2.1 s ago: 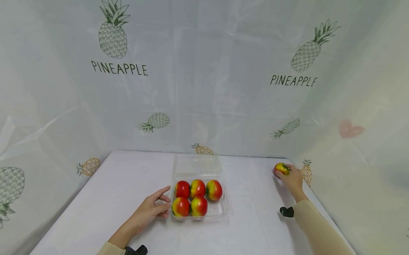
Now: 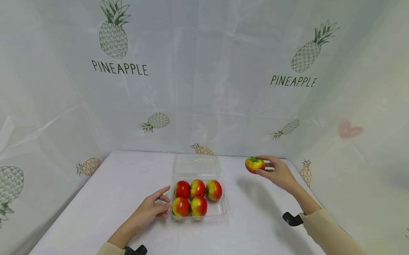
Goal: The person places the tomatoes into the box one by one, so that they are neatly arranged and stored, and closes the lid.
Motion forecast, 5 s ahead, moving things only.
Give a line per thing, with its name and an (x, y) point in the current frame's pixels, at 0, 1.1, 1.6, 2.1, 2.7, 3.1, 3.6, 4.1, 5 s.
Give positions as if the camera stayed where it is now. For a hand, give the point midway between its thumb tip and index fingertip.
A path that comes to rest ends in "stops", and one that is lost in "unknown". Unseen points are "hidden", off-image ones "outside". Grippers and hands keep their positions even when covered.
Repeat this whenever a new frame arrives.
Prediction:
red and yellow tomato: (255, 165) (227, 192) (220, 202) (217, 206) stops
clear plastic box's hinged lid: (197, 165) (197, 165) (197, 165) (197, 165) (197, 165) (197, 165) (198, 163) (200, 155) (201, 182)
left hand: (170, 199) (170, 199) (170, 199) (170, 199) (170, 199) (170, 199) (170, 199) (172, 198) (164, 190)
right hand: (260, 167) (227, 195) (219, 205) (215, 211) (215, 189) (225, 165) (226, 162) (228, 155) (235, 188)

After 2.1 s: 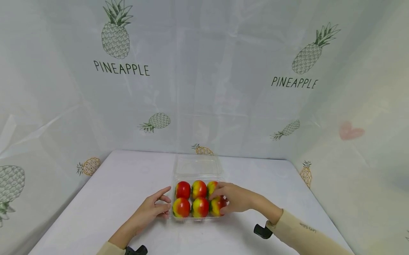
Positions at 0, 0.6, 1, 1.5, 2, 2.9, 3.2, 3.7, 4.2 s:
clear plastic box's hinged lid: (199, 166) (199, 166) (199, 166) (199, 163) (200, 155) (201, 183) (201, 190) (201, 194) (201, 195)
left hand: (171, 199) (170, 199) (171, 199) (171, 199) (172, 199) (165, 190) (165, 193) (169, 201) (171, 204)
right hand: (215, 211) (215, 190) (226, 166) (226, 162) (229, 156) (235, 189) (234, 200) (233, 207) (232, 207)

